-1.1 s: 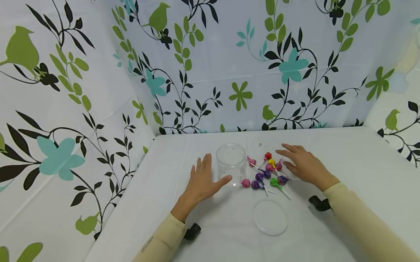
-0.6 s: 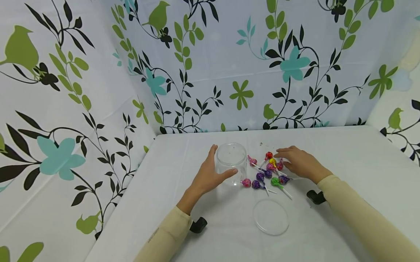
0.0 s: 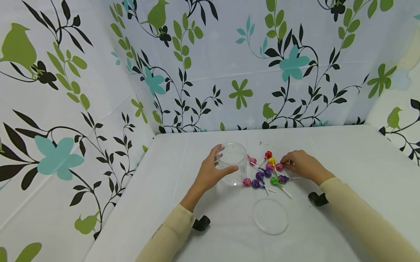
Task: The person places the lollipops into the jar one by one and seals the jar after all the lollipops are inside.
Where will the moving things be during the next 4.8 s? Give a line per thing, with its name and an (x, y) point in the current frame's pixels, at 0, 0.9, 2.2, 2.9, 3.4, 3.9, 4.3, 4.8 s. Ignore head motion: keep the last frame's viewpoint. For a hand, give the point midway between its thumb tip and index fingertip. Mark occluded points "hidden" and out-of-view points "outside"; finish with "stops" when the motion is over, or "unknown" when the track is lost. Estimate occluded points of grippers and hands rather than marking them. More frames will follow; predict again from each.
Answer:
pink lollipop: (279, 167) (272, 149) (245, 142) (231, 152) (228, 155) (228, 161) (236, 184) (236, 184)
right hand: (279, 166) (273, 151) (246, 144) (231, 154) (228, 157) (228, 158) (234, 153) (254, 146)

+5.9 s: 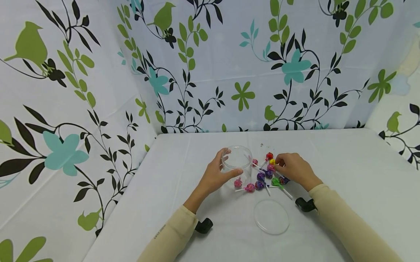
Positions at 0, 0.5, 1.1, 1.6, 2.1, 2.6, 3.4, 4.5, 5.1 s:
yellow lollipop: (272, 162) (273, 162) (272, 162) (274, 157) (272, 151) (268, 147) (253, 144) (234, 152) (230, 154)
right hand: (271, 166) (272, 168) (275, 169) (277, 161) (277, 155) (273, 151) (259, 147) (240, 153) (235, 155)

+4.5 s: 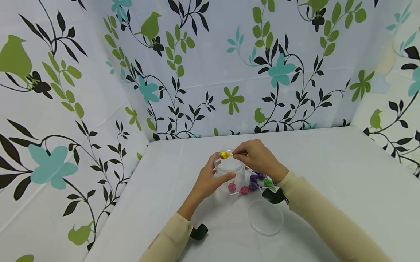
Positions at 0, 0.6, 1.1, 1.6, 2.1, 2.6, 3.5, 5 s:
yellow lollipop: (224, 155) (221, 157) (221, 161) (220, 164) (224, 169) (224, 175) (226, 184) (226, 184)
right hand: (230, 156) (226, 158) (224, 161) (223, 162) (224, 163) (240, 152) (253, 160) (261, 165)

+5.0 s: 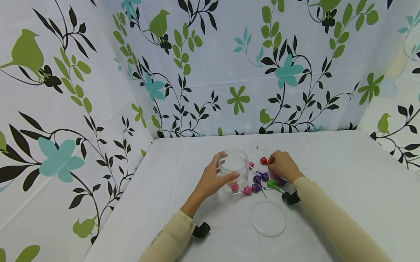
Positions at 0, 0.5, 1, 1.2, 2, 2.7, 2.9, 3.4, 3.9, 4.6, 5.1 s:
red lollipop: (264, 161) (265, 159) (263, 153) (260, 151) (247, 148) (233, 152) (230, 154) (227, 157) (225, 161) (225, 173) (225, 173)
right hand: (266, 166) (266, 163) (265, 157) (264, 156) (251, 152) (237, 154) (235, 156) (231, 158) (229, 161) (235, 153) (250, 152)

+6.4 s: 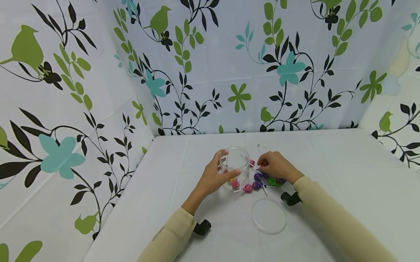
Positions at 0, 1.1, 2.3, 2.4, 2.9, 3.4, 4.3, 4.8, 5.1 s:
purple lollipop: (265, 175) (266, 173) (266, 157) (266, 157) (261, 154) hidden hidden hidden hidden
right hand: (255, 167) (256, 167) (256, 152) (256, 151) (251, 148) (244, 147) (233, 152) (231, 155) (230, 157)

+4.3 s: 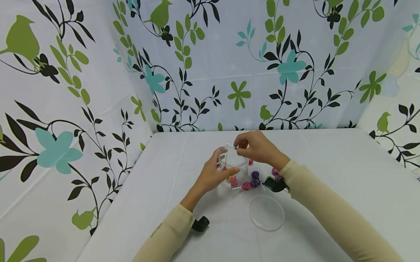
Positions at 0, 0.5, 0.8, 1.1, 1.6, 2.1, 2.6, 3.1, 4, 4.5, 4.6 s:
dark pink lollipop: (275, 172) (275, 172) (275, 172) (275, 172) (275, 172) (275, 172) (275, 172) (275, 172) (274, 170) (268, 163) (267, 162)
right hand: (233, 150) (230, 153) (229, 154) (231, 153) (249, 149) (265, 157) (273, 165) (275, 171) (275, 170) (269, 163) (268, 162)

